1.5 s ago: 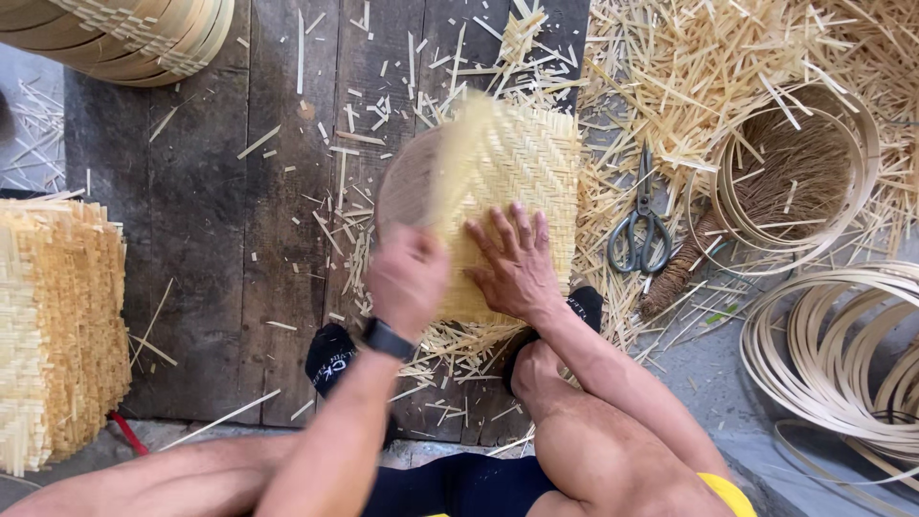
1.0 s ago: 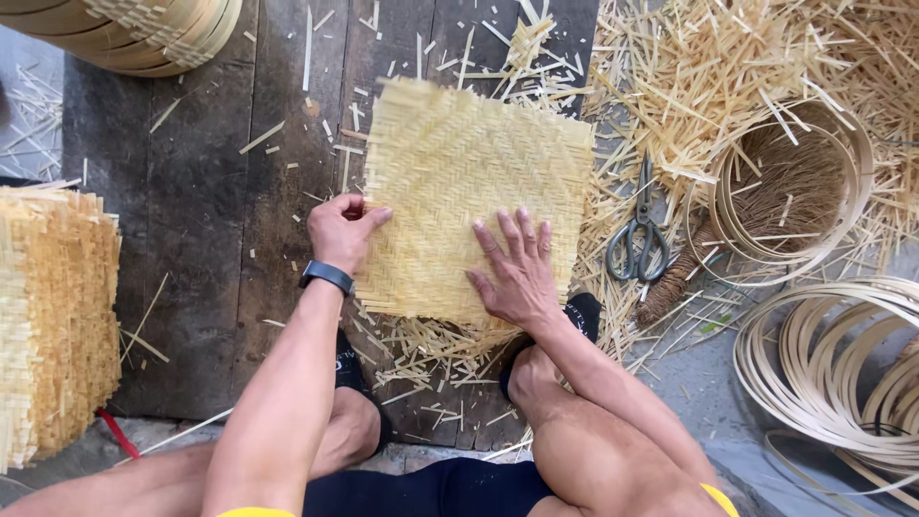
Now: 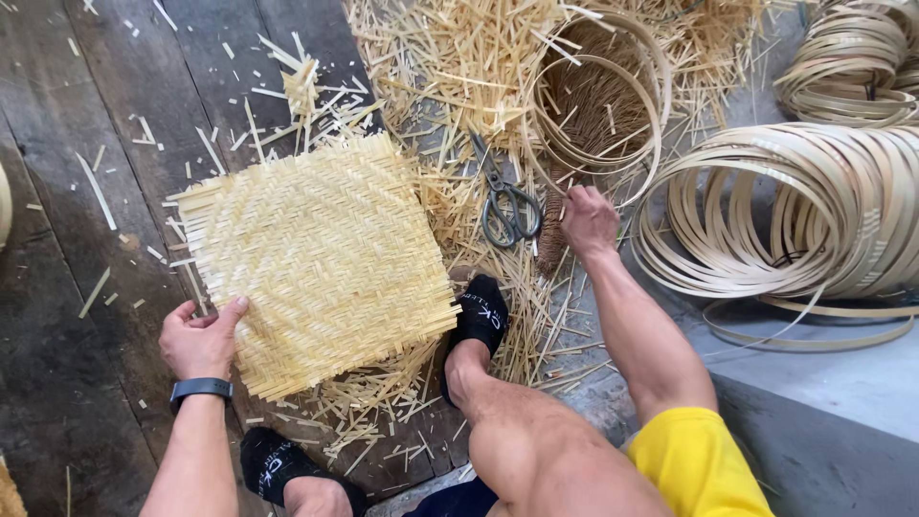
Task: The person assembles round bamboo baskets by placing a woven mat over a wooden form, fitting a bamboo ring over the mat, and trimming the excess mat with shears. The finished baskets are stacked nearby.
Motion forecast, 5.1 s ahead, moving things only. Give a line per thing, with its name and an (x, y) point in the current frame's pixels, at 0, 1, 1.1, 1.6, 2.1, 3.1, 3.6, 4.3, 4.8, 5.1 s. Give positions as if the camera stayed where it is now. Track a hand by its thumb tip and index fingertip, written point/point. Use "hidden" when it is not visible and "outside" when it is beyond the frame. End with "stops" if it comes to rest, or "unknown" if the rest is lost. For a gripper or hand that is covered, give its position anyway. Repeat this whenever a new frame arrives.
woven bamboo mat: (313, 263) (328, 250) stops
thin bamboo ring: (596, 115) (359, 175) (334, 158) (303, 154) (335, 229) (329, 249) stops
left hand: (240, 302)/(187, 304) (157, 300)/(216, 308) (156, 307)/(212, 332) (263, 355)/(291, 351) (104, 308)/(167, 321) (239, 289)/(227, 282) (239, 291)/(228, 286) (248, 289)/(242, 288) stops
right hand: (568, 199)/(569, 202) (517, 99)/(488, 149) (509, 99)/(486, 148) (446, 194)/(409, 207) (477, 177)/(447, 201) (408, 230)/(407, 206) (405, 232)/(409, 219) (408, 236)/(410, 223) (403, 239)/(408, 223) (354, 354)/(304, 283)

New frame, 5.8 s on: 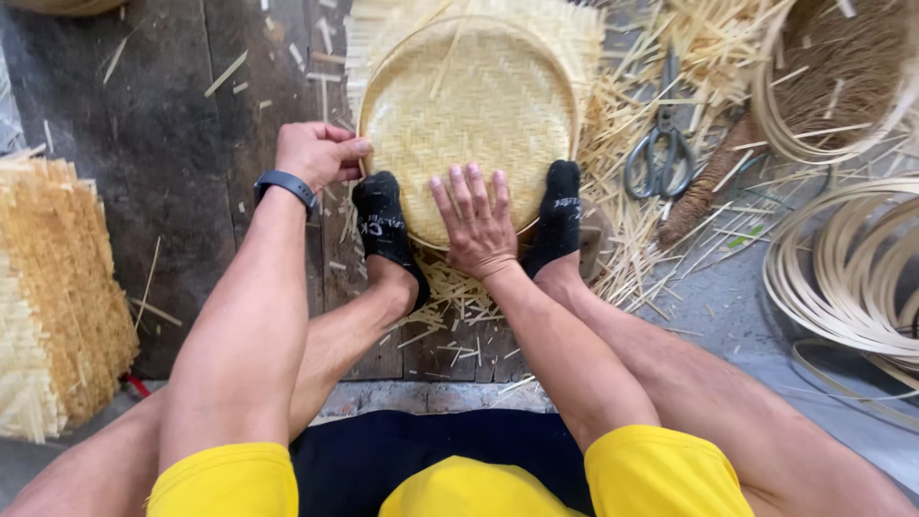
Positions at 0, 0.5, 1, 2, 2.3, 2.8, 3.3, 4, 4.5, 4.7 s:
woven bamboo mat: (470, 126) (481, 149) (477, 152) (494, 134) (485, 157) (485, 157) (480, 128) (478, 159) (483, 184) (494, 184)
thin bamboo ring: (467, 134) (486, 146) (481, 147) (494, 138) (482, 163) (482, 163) (481, 122) (478, 158) (483, 184) (494, 183)
round wooden form: hidden hidden hidden hidden hidden hidden hidden (478, 156) (482, 183) (495, 182)
left hand: (365, 143)/(356, 143) (503, 35)/(498, 24) (487, 24)/(476, 48) (391, 56)/(396, 108) (388, 107)/(369, 110) (333, 127)/(337, 148) (331, 123)/(359, 124) (396, 130)/(359, 137) (466, 206)/(428, 151) (470, 134)/(440, 85)
right hand: (453, 228)/(434, 175) (520, 44)/(522, 29) (559, 60)/(550, 99) (430, 238)/(438, 179) (443, 237)/(452, 188) (672, 184)/(686, 173) (645, 122)/(604, 135) (530, 149)/(561, 99) (505, 174)/(511, 111) (577, 151)/(591, 124)

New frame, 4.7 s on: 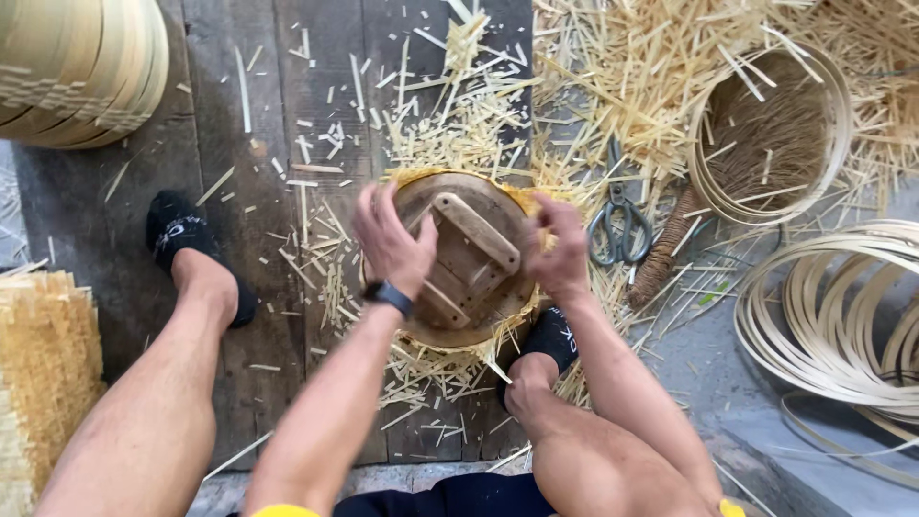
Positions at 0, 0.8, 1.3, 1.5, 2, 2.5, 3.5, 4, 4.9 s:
woven bamboo mat: (457, 258) (451, 260) (446, 265) (444, 267) (449, 264) (451, 259) (446, 262) stops
thin bamboo ring: (457, 258) (451, 260) (446, 265) (444, 267) (449, 264) (451, 259) (446, 262) stops
round wooden form: (458, 257) (448, 257) (445, 261) (445, 264) (449, 262) (451, 257) (446, 259) stops
metal shears: (617, 205) (605, 232) (604, 325) (563, 301) (553, 265) (537, 238) (544, 226) (545, 221) (524, 206)
left hand: (430, 216)/(396, 180) (452, 180)/(451, 166) (454, 165)/(447, 161) (452, 167)/(435, 168) (510, 231)/(428, 208) (510, 246)/(443, 200) (494, 301)/(490, 220) (475, 308)/(486, 233) (498, 303)/(468, 238)
right hand: (530, 223)/(539, 198) (599, 270)/(606, 255) (582, 320)/(605, 319) (555, 320)/(585, 302) (564, 279)/(591, 273) (553, 260)/(582, 250) (567, 238)/(581, 228) (569, 233)/(583, 230) (553, 224)/(570, 205)

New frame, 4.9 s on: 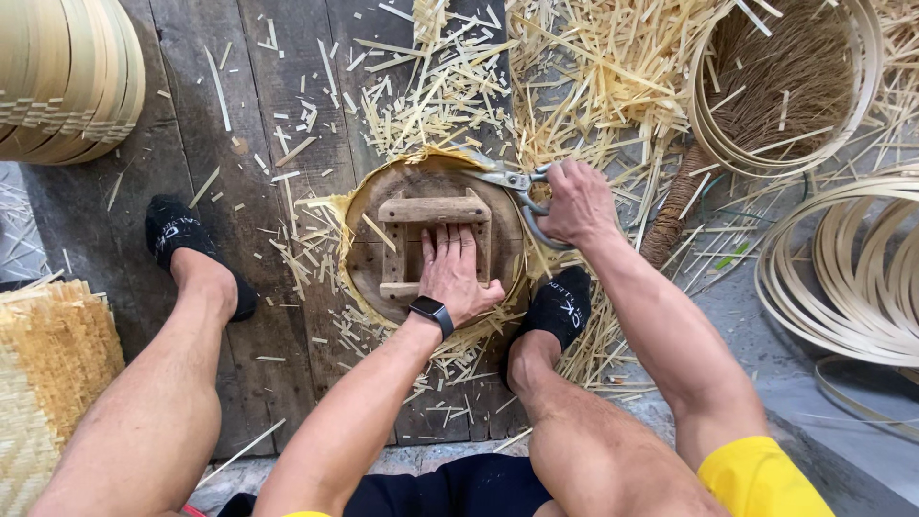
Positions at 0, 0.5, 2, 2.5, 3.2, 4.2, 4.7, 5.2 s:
woven bamboo mat: (434, 244) (432, 241) (424, 256) (421, 255) (425, 261) (429, 266) (434, 266) (427, 260)
thin bamboo ring: (434, 244) (432, 241) (424, 256) (421, 255) (425, 261) (429, 266) (434, 266) (427, 260)
round wooden form: (435, 243) (432, 240) (422, 257) (418, 256) (423, 260) (421, 244) stops
metal shears: (521, 187) (519, 182) (513, 191) (529, 197) (522, 200) (587, 171) (618, 174) (618, 174)
left hand: (493, 287)/(459, 223) (472, 306)/(464, 237) (474, 286)/(438, 211) (460, 305)/(452, 228) (486, 274)/(429, 231) (465, 263)/(435, 259) (478, 183)/(465, 177) (375, 178)/(364, 194)
right hand: (547, 202)/(563, 181) (547, 198)/(561, 183) (542, 201)/(553, 187) (539, 205)/(558, 192) (533, 212)/(565, 188) (588, 199)/(611, 194) (509, 249)/(516, 249) (504, 262)/(519, 254)

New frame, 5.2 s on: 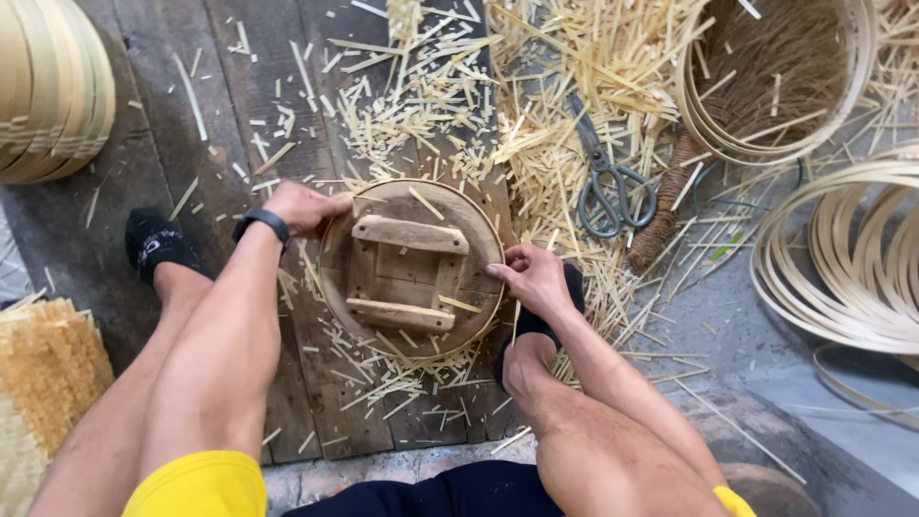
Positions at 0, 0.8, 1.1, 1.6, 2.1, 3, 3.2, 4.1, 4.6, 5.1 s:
woven bamboo mat: (412, 270) (409, 270) (406, 232) (417, 226) (417, 225) (317, 173) (289, 176) (420, 225) (395, 219) (381, 186)
thin bamboo ring: (412, 270) (409, 270) (406, 232) (417, 225) (417, 225) (317, 173) (289, 176) (421, 225) (395, 219) (381, 186)
round wooden form: (411, 267) (411, 267) (411, 267) (411, 267) (411, 267) (512, 269) (440, 239) hidden hidden (393, 250)
left hand: (357, 188)/(347, 203) (328, 284)/(330, 299) (328, 274)/(329, 273) (393, 308)/(391, 308) (382, 299)/(387, 300) (225, 210)/(229, 195) (130, 184)/(180, 206) (303, 230)/(310, 220) (451, 290)/(429, 251) (326, 283)/(341, 263)
right hand: (491, 269)/(506, 260) (488, 268)/(500, 260) (498, 239)/(508, 229) (501, 264)/(507, 260) (472, 261)/(493, 222) (551, 241)/(517, 233) (521, 245)/(483, 240) (520, 249)/(520, 237) (503, 275)/(491, 286) (522, 282)/(520, 285)

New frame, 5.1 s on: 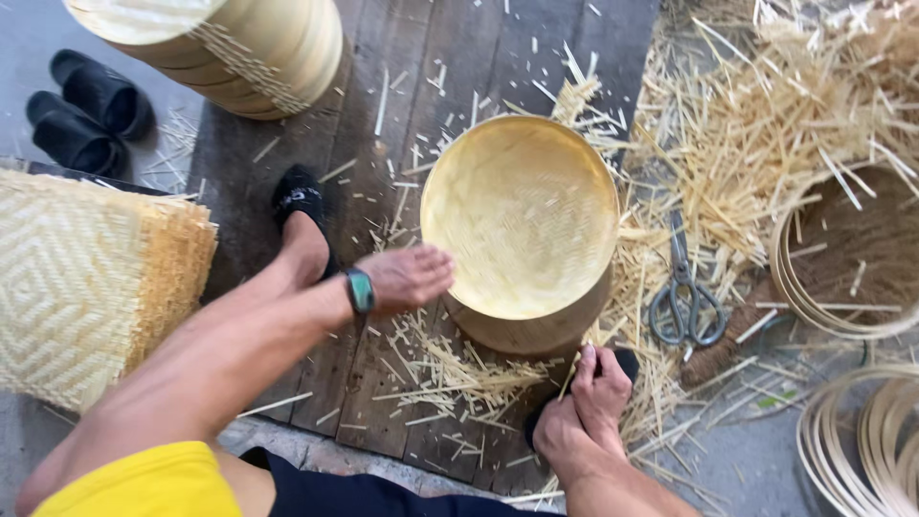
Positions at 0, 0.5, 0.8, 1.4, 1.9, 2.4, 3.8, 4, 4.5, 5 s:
woven bamboo mat: (518, 217) outside outside outside hidden hidden hidden hidden hidden hidden
thin bamboo ring: (518, 217) outside outside outside hidden hidden hidden hidden hidden hidden
woven bamboo mat: (65, 284) (65, 284) (65, 284) (65, 284) (91, 280) (98, 271) (534, 263) (516, 270) (534, 265) (523, 269)
left hand: (433, 276)/(452, 265) (196, 16)/outside (212, 34)/(213, 17) (216, 182)/(142, 113) (177, 308)/(98, 289) (167, 309)/(130, 289) (462, 274)/(440, 247) (437, 263)/(427, 261) (455, 280)/(445, 280) (444, 268)/(438, 258)
right hand: (590, 348)/(586, 351) (593, 347)/(594, 346) (591, 341)/(593, 343) (599, 332)/(598, 335) (611, 328)/(604, 334) (614, 333)/(606, 337) (594, 309)/(599, 298) (585, 310)/(601, 301) (512, 325)/(528, 278) (515, 327)/(530, 277)

